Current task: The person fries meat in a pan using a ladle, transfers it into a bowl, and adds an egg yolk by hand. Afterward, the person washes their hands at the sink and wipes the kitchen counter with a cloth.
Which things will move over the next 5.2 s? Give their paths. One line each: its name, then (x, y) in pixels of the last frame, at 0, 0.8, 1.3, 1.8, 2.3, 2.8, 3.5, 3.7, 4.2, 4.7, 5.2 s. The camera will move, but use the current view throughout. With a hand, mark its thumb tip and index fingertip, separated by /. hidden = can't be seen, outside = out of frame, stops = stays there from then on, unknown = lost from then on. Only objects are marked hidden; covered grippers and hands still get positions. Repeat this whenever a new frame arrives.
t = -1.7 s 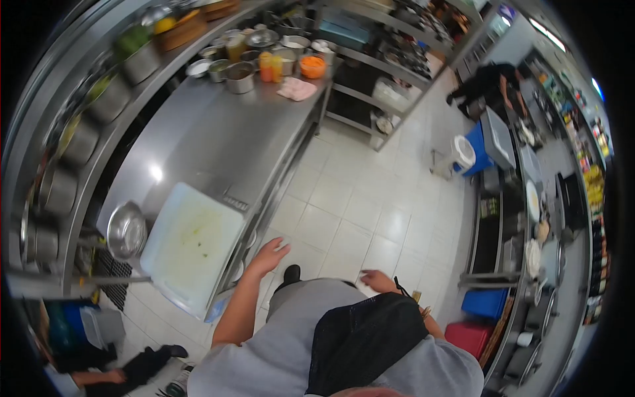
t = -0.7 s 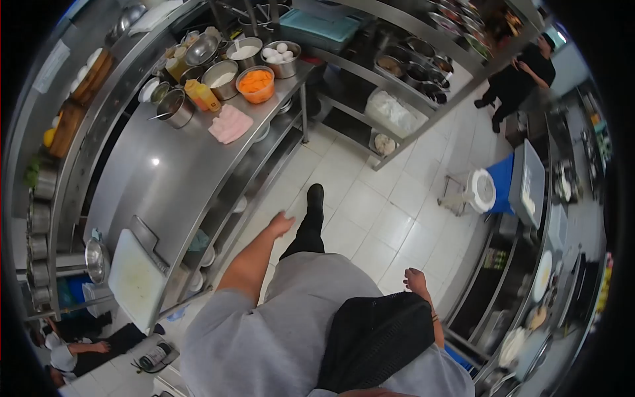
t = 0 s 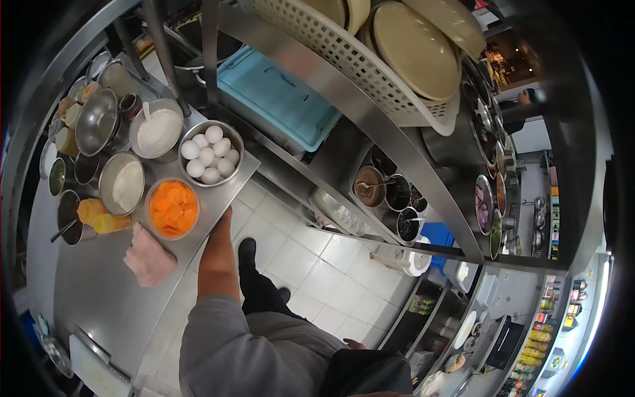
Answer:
small steel bowl: hidden (225, 281) (225, 339) (211, 286) (223, 228) hidden hidden hidden hidden hidden hidden
small steel bowl: hidden hidden hidden hidden hidden hidden hidden hidden (196, 305) outside outside
left hand: (226, 193)/(219, 187) (240, 303)/(237, 300) (243, 347)/(236, 349) (229, 298)/(219, 295) (229, 239)/(220, 232) (228, 211)/(218, 207) (227, 270)/(225, 273) (240, 321)/(243, 326) (264, 360)/(272, 356) outside outside
right hand: (341, 344)/(343, 339) (361, 274)/(360, 273) (313, 287)/(314, 280) (241, 209)/(242, 209) (228, 184)/(229, 178) (236, 188)/(235, 181) (237, 201)/(229, 196) (226, 215)/(219, 209) (217, 302)/(212, 296) outside (191, 388)/(184, 383)

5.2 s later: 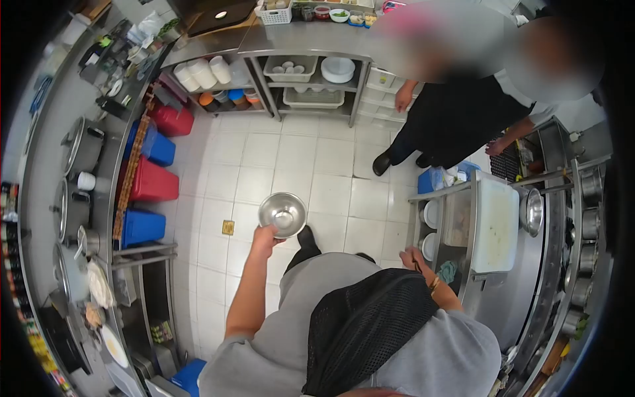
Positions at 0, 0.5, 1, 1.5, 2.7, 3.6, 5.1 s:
small steel bowl: (283, 214) (302, 98) (387, 41) (415, 20) (482, 45) (524, 104) (568, 119)
left hand: (278, 227)/(278, 220) (297, 113)/(298, 112) (374, 49)/(377, 52) (404, 28)/(407, 33) (473, 49)/(476, 43) (512, 101)/(522, 100) (561, 115)/(564, 113)
right hand: (398, 254)/(403, 250) (377, 237)/(380, 241) (362, 189)/(360, 196) (342, 174)/(341, 179) (331, 128)/(325, 134) (429, 168)/(423, 174) (542, 129)/(546, 130)

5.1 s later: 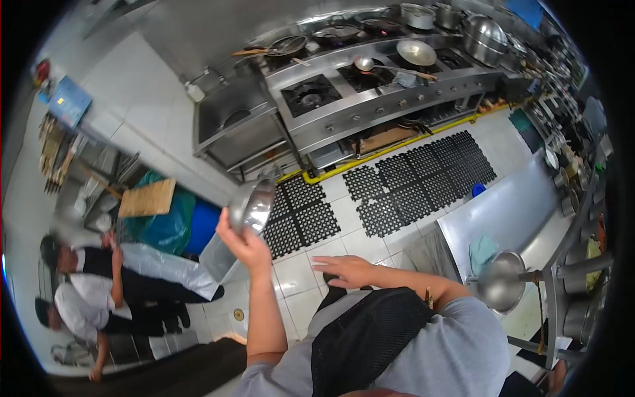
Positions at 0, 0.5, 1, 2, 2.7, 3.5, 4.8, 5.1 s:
small steel bowl: (252, 206) (369, 174) (505, 216) hidden (510, 202) stops
black frying pan: (368, 71) (368, 71) (368, 71) (367, 67) (439, 57) (521, 152) (532, 205) (532, 206)
long steel ladle: (382, 66) (382, 66) (382, 66) (380, 66) (449, 55) (522, 160) (509, 219) (511, 214)
left hand: (249, 226)/(233, 212) (354, 180)/(359, 171) (383, 163)/(380, 163) (375, 76)/(377, 81) (421, 62)/(415, 64) (493, 127)/(485, 121) (523, 161)/(522, 157) (523, 162)/(522, 157)
right hand: (335, 280)/(320, 263) (389, 207)/(392, 208) (494, 227)/(492, 223) (409, 76)/(411, 77) (454, 74)/(461, 75) (505, 177)/(520, 168) (493, 190)/(509, 194) (495, 191)/(511, 194)

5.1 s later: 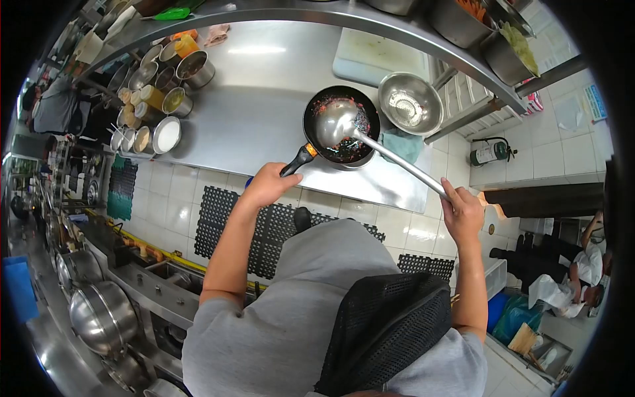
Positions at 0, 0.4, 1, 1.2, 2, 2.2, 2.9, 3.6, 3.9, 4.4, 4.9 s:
black frying pan: (341, 124) (341, 124) (341, 123) (345, 124) (351, 136) (349, 131) (344, 118) stops
long steel ladle: (382, 150) (392, 150) (404, 152) (399, 153) (425, 139) (428, 139) (400, 133) (391, 149) (393, 151) (391, 158) (379, 149)
left hand: (299, 178)/(288, 185) (303, 178)/(293, 186) (301, 176)/(292, 183) (299, 170)/(286, 177) (296, 173)/(282, 177) (297, 170)/(282, 174) (305, 165)/(291, 173) (331, 176)/(323, 189) stops
right hand: (445, 199)/(444, 179) (454, 205)/(454, 185) (461, 211)/(463, 191) (477, 198)/(475, 179) (502, 168)/(489, 139) (500, 174)/(489, 145) (447, 204)/(451, 186) (417, 221)/(421, 208) (418, 224)/(421, 211) (416, 230)/(416, 218) (402, 223)/(406, 217)

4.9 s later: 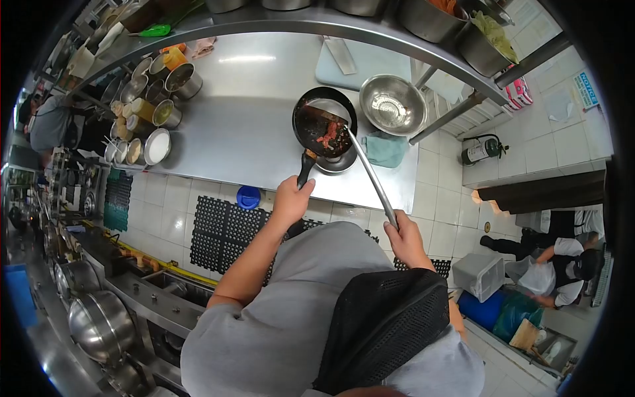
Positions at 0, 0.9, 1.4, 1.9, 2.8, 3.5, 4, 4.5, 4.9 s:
long steel ladle: (359, 152) (366, 167) (365, 141) (371, 151) (372, 161) (378, 170) (372, 159) (381, 163) (382, 163)
left hand: (313, 181)/(303, 191) (306, 179)/(295, 190) (306, 179)/(293, 192) (301, 177)/(288, 188) (302, 174)/(289, 183) (297, 171)/(285, 178) stops
right hand: (386, 225)/(389, 218) (394, 235)/(396, 230) (393, 213)/(397, 203) (408, 222)/(411, 212) (419, 220)/(421, 206) (428, 221)/(428, 204) (413, 226)/(414, 213) (425, 230)/(425, 219) (420, 229)/(421, 219)

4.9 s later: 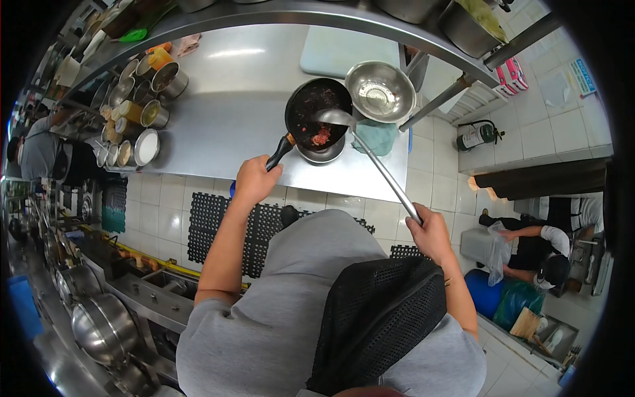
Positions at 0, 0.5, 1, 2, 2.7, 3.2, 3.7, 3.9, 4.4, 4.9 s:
black frying pan: (319, 114) (317, 115) (317, 116) (316, 116) (314, 116) (313, 116) (311, 117) (310, 117) (316, 123) (317, 128)
long steel ladle: (368, 152) (367, 147) (373, 146) (365, 157) (367, 158) (373, 155) (372, 150) (377, 159) (376, 149) (383, 152)
right hand: (410, 219)/(411, 209) (411, 212)/(413, 199) (424, 206)/(425, 192) (420, 214)/(422, 202) (423, 215)/(424, 197) (424, 200)/(422, 183) (423, 201)/(421, 183) (426, 204)/(423, 185) (439, 191)/(433, 164) (440, 192)/(436, 164)

